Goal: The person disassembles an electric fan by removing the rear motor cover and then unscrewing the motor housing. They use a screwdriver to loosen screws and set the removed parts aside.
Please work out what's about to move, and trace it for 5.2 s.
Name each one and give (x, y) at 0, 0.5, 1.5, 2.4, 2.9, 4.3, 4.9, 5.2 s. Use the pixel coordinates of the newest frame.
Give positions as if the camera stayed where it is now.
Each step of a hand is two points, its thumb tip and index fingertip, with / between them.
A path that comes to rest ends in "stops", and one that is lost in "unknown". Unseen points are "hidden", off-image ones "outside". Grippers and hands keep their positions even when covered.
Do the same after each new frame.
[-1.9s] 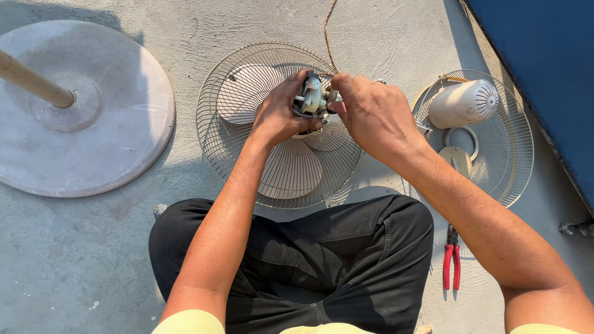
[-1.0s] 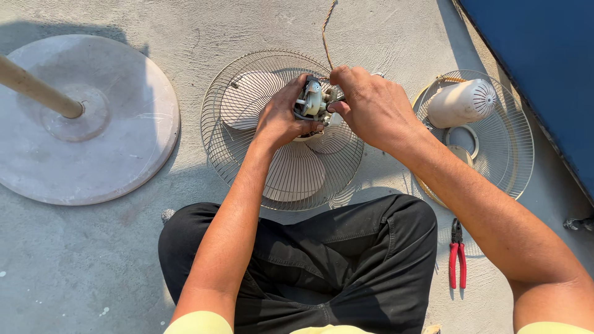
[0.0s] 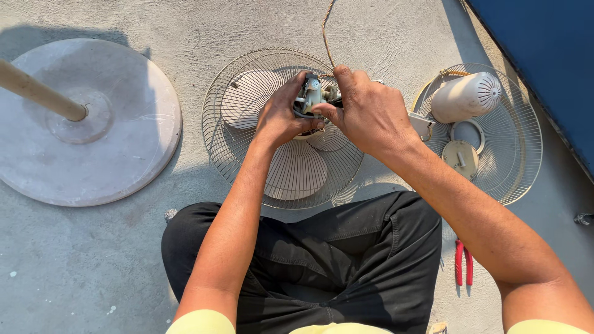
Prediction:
right hand: (322, 109)/(340, 80) (323, 106)/(346, 88) (328, 84)/(342, 87) (338, 105)/(341, 87) (340, 107)/(339, 95) (335, 102)/(333, 81) (320, 109)/(339, 88) (333, 109)/(335, 90)

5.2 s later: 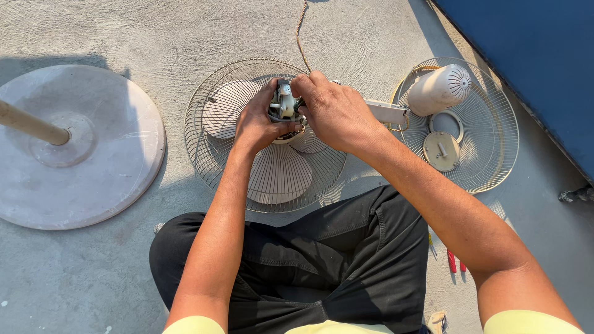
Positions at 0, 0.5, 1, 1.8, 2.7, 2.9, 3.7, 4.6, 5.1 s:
fan head with exposed motor, blades, grille and neck: (285, 113) (284, 114) (283, 115) (278, 113) (287, 119) (287, 120) (280, 120) (279, 123) (282, 120)
black-handled screwdriver: hidden hidden hidden (354, 105) (310, 136) (308, 139) (346, 148) (333, 135) (322, 120)
left hand: (301, 131)/(274, 81) (301, 132)/(279, 81) (303, 132)/(275, 82) (296, 136)/(274, 80) (296, 127)/(281, 91) (295, 126)/(281, 94) (284, 129)/(271, 94) (279, 137)/(271, 97) (294, 133)/(274, 91)
right hand: (299, 108)/(298, 91) (297, 98)/(301, 92) (291, 99)/(294, 86) (368, 118)/(367, 112) (299, 134)/(301, 122) (300, 136)/(301, 123) (349, 140)/(345, 122) (340, 129)/(341, 119) (322, 128)/(341, 116)

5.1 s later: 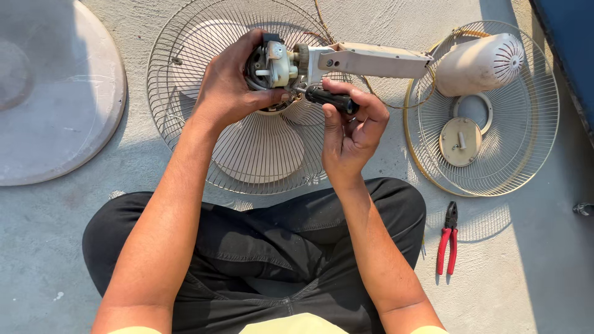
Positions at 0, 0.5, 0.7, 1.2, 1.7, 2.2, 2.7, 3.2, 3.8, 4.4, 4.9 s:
black-handled screwdriver: (324, 96) (326, 91) (330, 93) (350, 101) (337, 106) (319, 137) (321, 135) (320, 136) (325, 131) stops
left hand: (287, 99)/(267, 33) (287, 99)/(264, 33) (287, 99)/(268, 33) (283, 98)/(263, 32) (278, 97)/(268, 36) (294, 97)/(279, 36) (274, 89)/(270, 31) (271, 87)/(267, 31) (270, 84)/(271, 40) (264, 80)/(265, 37) (272, 86)/(268, 20)
right hand: (323, 108)/(353, 96) (326, 105)/(355, 92) (328, 106)/(355, 93) (374, 89)/(386, 70) (345, 89)/(354, 70) (302, 112)/(316, 68) (301, 114)/(311, 67) (300, 115)/(309, 68) (309, 107)/(315, 66) (309, 108)/(315, 67) (302, 112)/(314, 64)

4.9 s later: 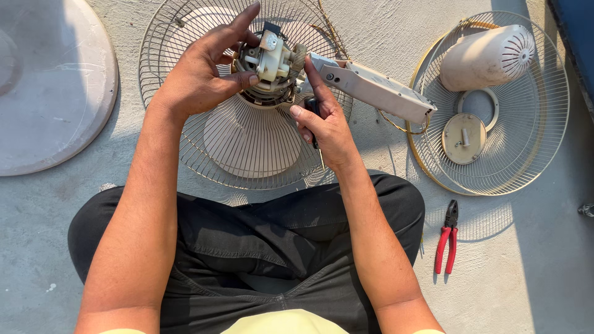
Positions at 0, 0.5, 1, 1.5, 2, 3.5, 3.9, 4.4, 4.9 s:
fan head with exposed motor, blades, grille and neck: (267, 70) (270, 71) (266, 71) (261, 75) (264, 73) (267, 82) (274, 82) (275, 83) (269, 87)
black-handled screwdriver: (316, 134) (312, 133) (309, 133) (291, 126) (286, 128) (287, 133) (290, 132) (291, 131) (296, 125)
left hand: (261, 83)/(257, 11) (272, 89)/(261, 26) (256, 75)/(275, 31) (242, 59)/(266, 28) (272, 64)/(265, 32) (259, 53)/(261, 43) (253, 49)/(256, 48) (255, 54)/(258, 50) (251, 73)/(262, 40)
right hand: (292, 112)/(308, 61) (293, 109)/(307, 66) (289, 112)/(301, 66) (272, 133)/(290, 74) (265, 137)/(282, 77) (263, 142)/(280, 83) (265, 143)/(282, 84) (266, 141)/(287, 82) (272, 132)/(295, 77)

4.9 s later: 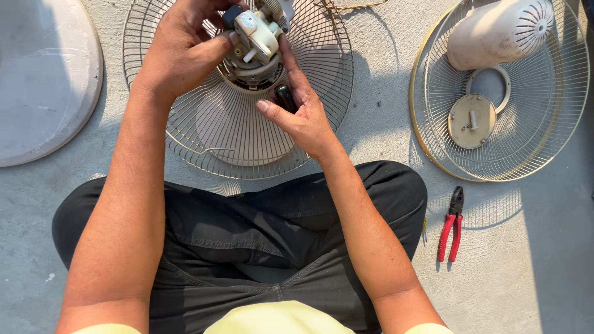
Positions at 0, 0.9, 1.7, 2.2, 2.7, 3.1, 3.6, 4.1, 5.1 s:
fan head with exposed motor, blades, grille and neck: (253, 55) (242, 46) (246, 45) (249, 47) (249, 46) (251, 47) (252, 47) (252, 50) (265, 50)
black-handled screwdriver: (286, 99) (302, 96) (322, 52) (305, 57) (279, 73) (283, 68) (274, 75) (273, 75) (288, 72)
left hand: (232, 39)/outside (241, 44)/(230, 4) (248, 51)/(230, 14) (248, 46)/(230, 18) (240, 43)/(228, 18) (237, 42)/(229, 20) (230, 43)/(232, 10) (251, 24)/(229, 19) (248, 21)/(235, 25)
right hand: (259, 107)/(283, 44) (311, 73)/(310, 46) (363, 55)/(354, 47) (340, 62)/(331, 55) (290, 89)/(285, 84) (290, 84)/(287, 77) (281, 86)/(276, 74) (275, 91)/(273, 74) (290, 84)/(286, 83)

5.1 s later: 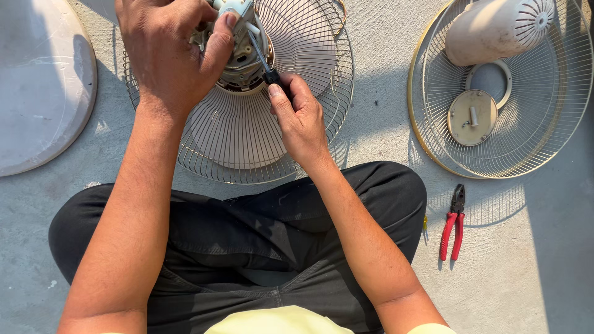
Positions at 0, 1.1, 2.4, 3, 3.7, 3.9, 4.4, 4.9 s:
black-handled screwdriver: (270, 74) (277, 72) (276, 75) (282, 73) (320, 56) stops
left hand: (220, 24)/(207, 29) (216, 37)/(214, 15) (223, 39)/(218, 17) (223, 45)/(220, 19) (212, 25)/(216, 13) (219, 34)/(214, 18) (221, 47)/outside (191, 8)/outside
right hand: (273, 87)/(270, 85) (292, 83)/(285, 69) (301, 67)/(278, 79) (301, 68)/(294, 77) (341, 58)/(337, 60) stops

